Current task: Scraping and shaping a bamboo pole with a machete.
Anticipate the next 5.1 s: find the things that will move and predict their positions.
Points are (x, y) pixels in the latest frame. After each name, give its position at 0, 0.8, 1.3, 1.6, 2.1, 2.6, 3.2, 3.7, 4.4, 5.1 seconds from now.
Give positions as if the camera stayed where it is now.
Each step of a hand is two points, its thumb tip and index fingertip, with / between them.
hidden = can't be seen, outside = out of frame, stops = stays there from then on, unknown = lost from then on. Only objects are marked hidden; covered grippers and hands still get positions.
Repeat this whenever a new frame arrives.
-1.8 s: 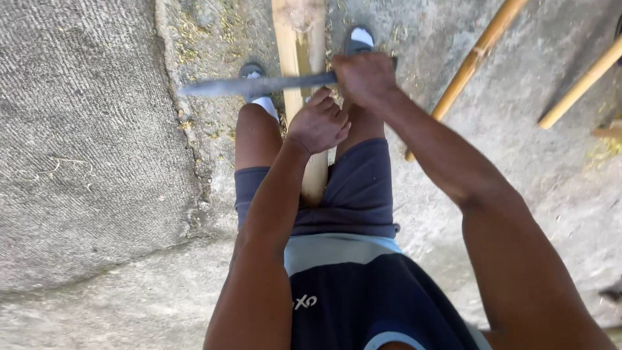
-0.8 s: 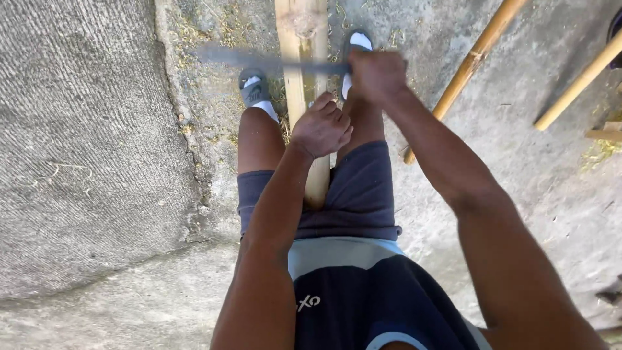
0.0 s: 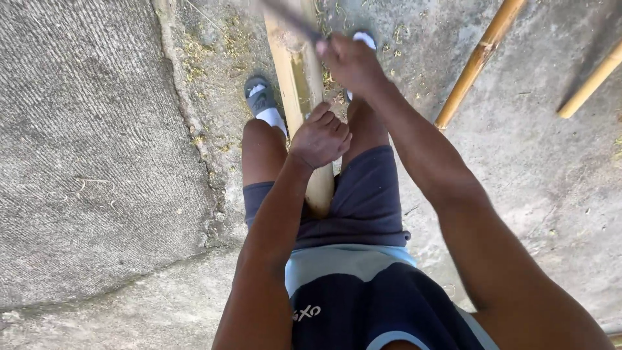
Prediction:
machete with dark handle: (296, 21) (308, 18) (292, 18) (284, 23) (279, 75) (276, 53) (275, 57) (277, 30) (282, 46) (285, 50)
left hand: (349, 134)/(336, 135) (343, 140)/(332, 140) (341, 143)/(329, 143) (342, 143)/(330, 144) (265, 90)/(232, 44) (264, 66)/(210, 59) (270, 56)/(215, 40) (267, 42)/(210, 30) (271, 49)/(214, 33) (274, 52)/(217, 32)
right hand: (320, 40)/(330, 48) (315, 38)/(325, 51) (318, 42)/(323, 58) (319, 50)/(329, 58) (314, 63)/(329, 74) (317, 52)/(324, 64) (316, 52)/(327, 67) (315, 53)/(320, 60) (314, 58)/(320, 64) (314, 58)/(320, 60)

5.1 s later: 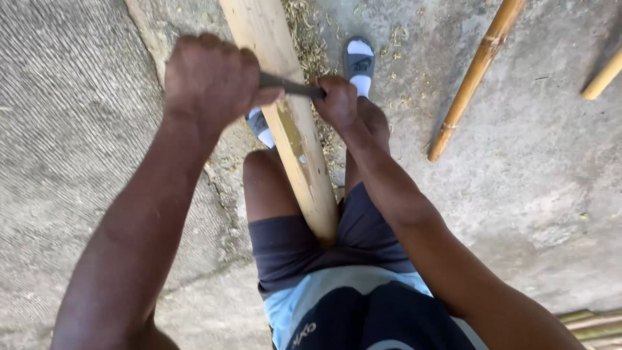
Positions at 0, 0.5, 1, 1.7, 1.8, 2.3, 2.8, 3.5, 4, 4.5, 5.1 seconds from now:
machete with dark handle: (281, 85) (271, 55) (275, 51) (284, 58) (287, 55) (302, 74) (294, 56) (296, 70) (300, 88) (288, 58) (298, 101)
left hand: (268, 97)/(212, 84) (265, 76)/(217, 50) (265, 68)/(231, 44) (276, 68)/(254, 62) (276, 71)/(251, 67) (288, 70)/(257, 57) unknown
right hand: (311, 83)/(317, 84) (314, 62)/(318, 69) (298, 56)/(319, 52) (304, 69)/(318, 54) (305, 72)/(325, 61) (313, 73)/(337, 73) (316, 75)/(338, 84) (315, 77)/(336, 81) (314, 89)/(342, 89) (307, 63)/(340, 58) (316, 101)/(343, 91)

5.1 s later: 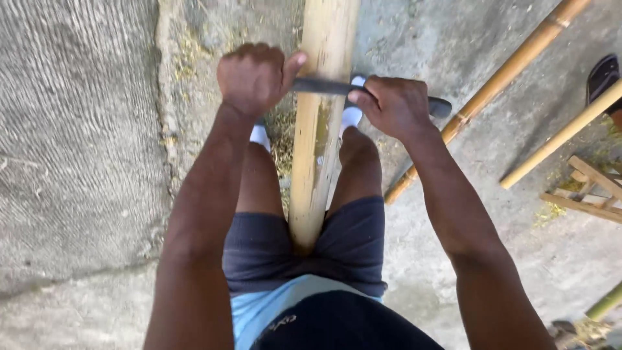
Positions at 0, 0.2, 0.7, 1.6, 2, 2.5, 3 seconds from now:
machete with dark handle: (330, 87) (332, 69) (333, 31) (338, 51) (344, 2) (327, 78) (332, 47)
left hand: (302, 46)/(272, 69) (287, 37)/(262, 59) (270, 10)/(260, 26) (278, 2)/(275, 8) (291, 17)/(273, 33) (286, 3)/(271, 23) outside/(275, 10)
right hand: (350, 93)/(374, 93) (383, 88)/(405, 71) (394, 54)/(409, 58) (384, 78)/(398, 82) (382, 58)/(399, 55) (369, 89)/(383, 89) (368, 92)/(380, 93)

